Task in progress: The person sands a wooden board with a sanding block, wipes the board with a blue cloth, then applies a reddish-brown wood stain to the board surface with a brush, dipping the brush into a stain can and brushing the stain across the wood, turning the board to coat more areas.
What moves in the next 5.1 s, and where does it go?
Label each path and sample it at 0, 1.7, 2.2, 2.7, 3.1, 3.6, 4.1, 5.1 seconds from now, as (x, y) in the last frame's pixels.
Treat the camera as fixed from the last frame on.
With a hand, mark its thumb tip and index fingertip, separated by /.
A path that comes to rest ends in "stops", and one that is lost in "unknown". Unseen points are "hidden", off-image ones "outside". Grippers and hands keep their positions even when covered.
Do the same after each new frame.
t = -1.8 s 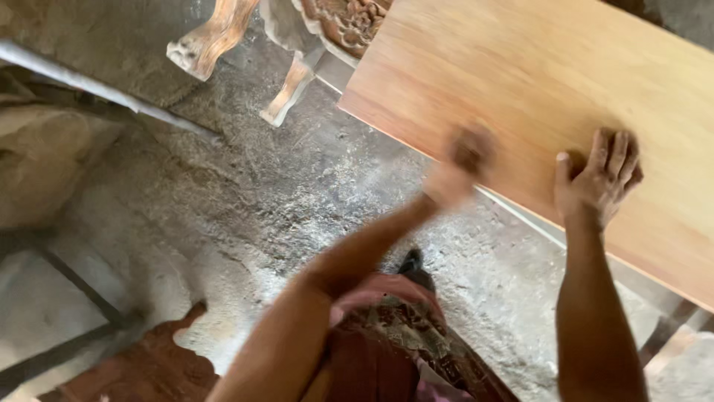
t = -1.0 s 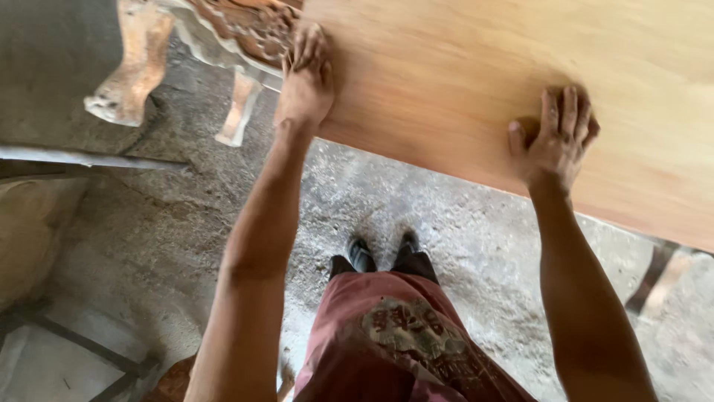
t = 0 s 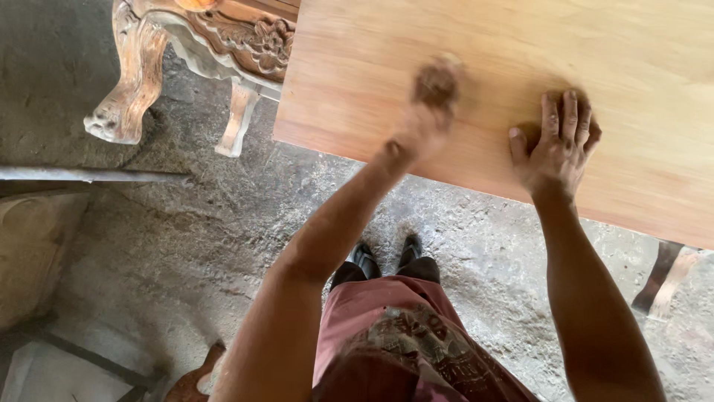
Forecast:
light wooden board: (513, 89) (534, 93) (525, 99) (496, 107) (497, 100) (548, 101) (571, 121) (487, 104)
folded sandpaper: (444, 67) hidden hidden hidden (319, 110) (413, 173) (549, 196) (532, 169)
right hand: (515, 131)/(550, 99) (515, 139)/(550, 104) (515, 140)/(550, 107) (519, 140)/(549, 106) (513, 138)/(549, 102) (510, 132)/(544, 104) (572, 213)/(565, 198) (526, 189)/(543, 159)

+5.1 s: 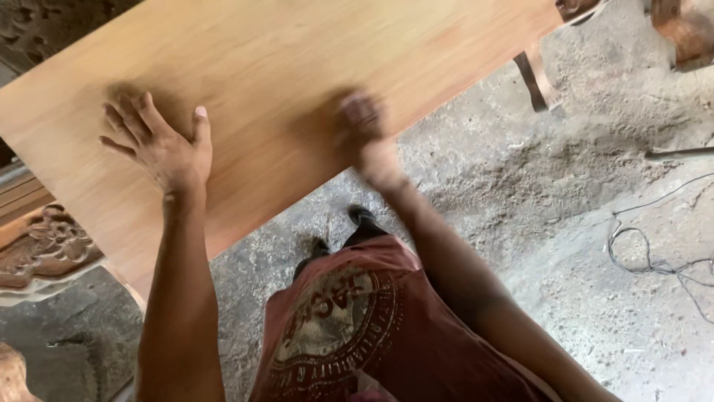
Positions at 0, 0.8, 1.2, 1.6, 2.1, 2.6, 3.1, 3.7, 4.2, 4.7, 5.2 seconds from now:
light wooden board: (279, 95) (288, 75) (288, 64) (284, 73) (283, 76) (297, 68) (304, 66) (303, 55) (304, 45) (302, 56) (301, 64)
folded sandpaper: (357, 109) hidden hidden hidden hidden hidden hidden hidden (104, 65) outside outside
left hand: (200, 114)/(145, 94) (195, 112)/(141, 95) (194, 111)/(142, 92) (199, 110)/(142, 95) (194, 110)/(135, 95) (197, 114)/(135, 97) (186, 117)/(127, 104) (173, 123)/(123, 110) (170, 130)/(123, 114) (188, 126)/(136, 112) (179, 127)/(133, 117)
right hand: (370, 125)/(355, 97) (387, 79)/(374, 46) (291, 126)/(267, 103) outside (469, 26)/outside (356, 85)/(340, 57) (255, 111)/(226, 91) (225, 97)/(191, 76) (114, 85)/(67, 56) outside outside

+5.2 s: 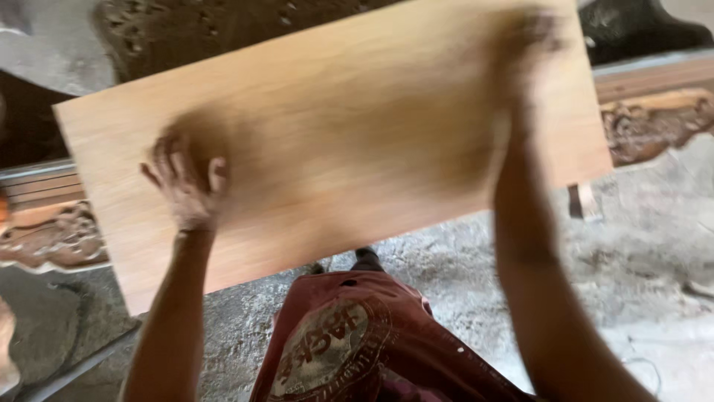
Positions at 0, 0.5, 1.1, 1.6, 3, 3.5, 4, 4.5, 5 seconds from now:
light wooden board: (340, 134) (331, 134) (343, 153) (363, 153) (356, 174) stops
folded sandpaper: (541, 28) (450, 109) (600, 122) (588, 153) outside outside outside outside outside
left hand: (218, 156)/(183, 136) (212, 154)/(172, 133) (207, 138)/(157, 113) (218, 162)/(165, 150) outside outside outside outside outside
right hand: (523, 39)/(534, 16) (461, 132)/(462, 112) (575, 128)/(590, 110) (557, 160)/(572, 141) outside outside outside outside outside

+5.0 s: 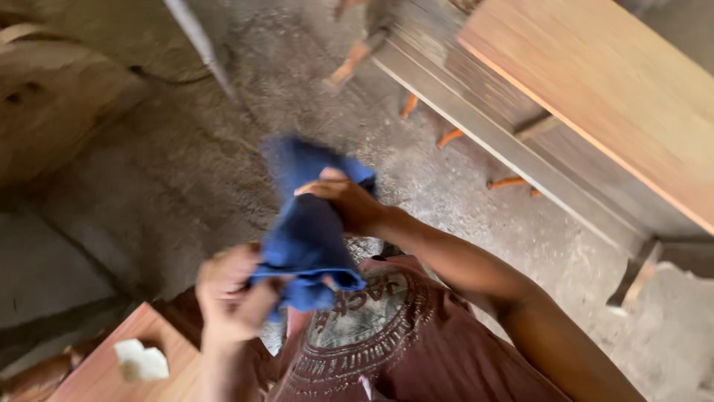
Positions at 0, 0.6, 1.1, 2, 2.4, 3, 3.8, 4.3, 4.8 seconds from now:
light wooden board: (614, 89) (614, 89) (614, 89) (614, 89) (614, 89) (613, 100) (608, 105) (648, 98) (611, 23)
blue cloth: (310, 229) (630, 165) hidden hidden (524, 213) (534, 274) (546, 354) outside hidden
left hand: (274, 279)/(281, 276) (402, 135)/(398, 112) (463, 134)/(461, 119) (448, 96)/(446, 95) (428, 75)/(422, 72) (495, 141)/(521, 102) (524, 122)/(545, 107) (595, 114)/(595, 106) (650, 77)/(658, 74)
right hand: (310, 226)/(296, 199) (615, 208)/(641, 191) (694, 278)/outside (676, 276)/(706, 284) (559, 224)/(562, 208) outside outside (634, 260)/(644, 259) (675, 351)/(676, 357)

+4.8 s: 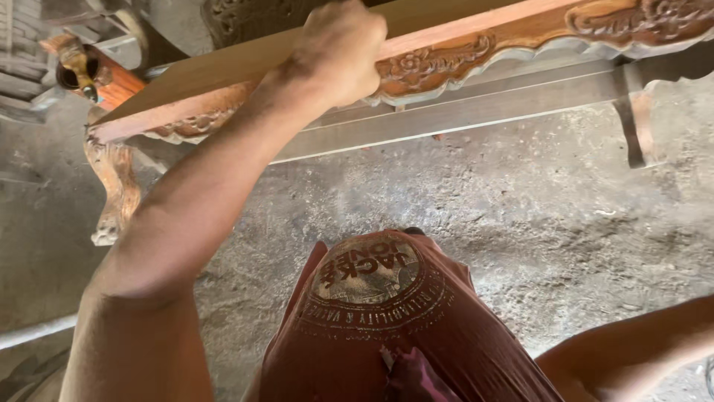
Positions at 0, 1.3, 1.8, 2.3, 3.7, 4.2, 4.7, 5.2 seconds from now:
light wooden board: (273, 58) (391, 77) (330, 68) stops
blue cloth: hidden (551, 274) (344, 204) outside outside hidden hidden hidden
left hand: (358, 65)/(365, 51) (369, 163)/(372, 118) (365, 224)/(345, 188) outside outside (162, 353)/(134, 354) (207, 229)/(179, 219) (157, 108)/(96, 103)
right hand: (712, 210)/outside (553, 250)/(560, 249) (357, 231)/(348, 194) (301, 283)/(317, 278) (247, 354)/(234, 341) (285, 236)/(284, 230) (355, 176)/(360, 165) (258, 161)/(253, 147)

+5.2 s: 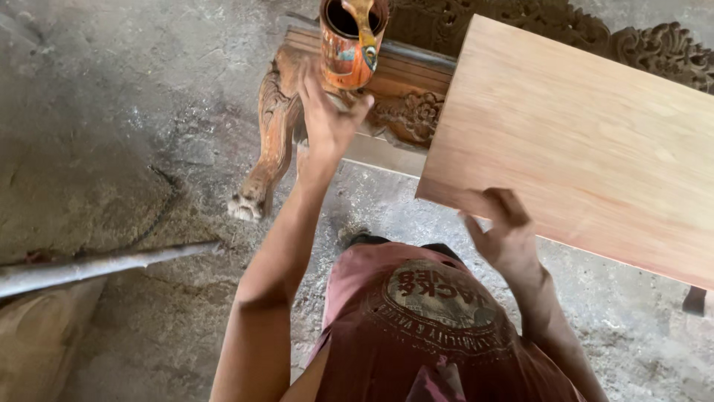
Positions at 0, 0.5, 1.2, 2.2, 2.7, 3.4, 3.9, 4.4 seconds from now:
orange stain can: (350, 42) (351, 29) (427, 122) (440, 150) (450, 151) (408, 103) stops
yellow-handled stain brush with dark tip: (363, 22) (361, 18) (438, 116) (502, 158) (503, 154) (500, 152) (504, 120) (487, 133)
left hand: (370, 98)/(307, 58) (386, 59)/(321, 19) (441, 149)/(395, 91) (436, 181)/(412, 118) (453, 183)/(426, 118) (430, 142)/(372, 80) (431, 143)/(375, 81) (430, 142)/(378, 81)
right hand: (463, 213)/(471, 198) (507, 245)/(519, 226) (492, 157)/(460, 132) (490, 177)/(501, 159) (485, 156)/(496, 149) (494, 157)/(499, 155) (490, 123)/(494, 128) (475, 123)/(480, 126)

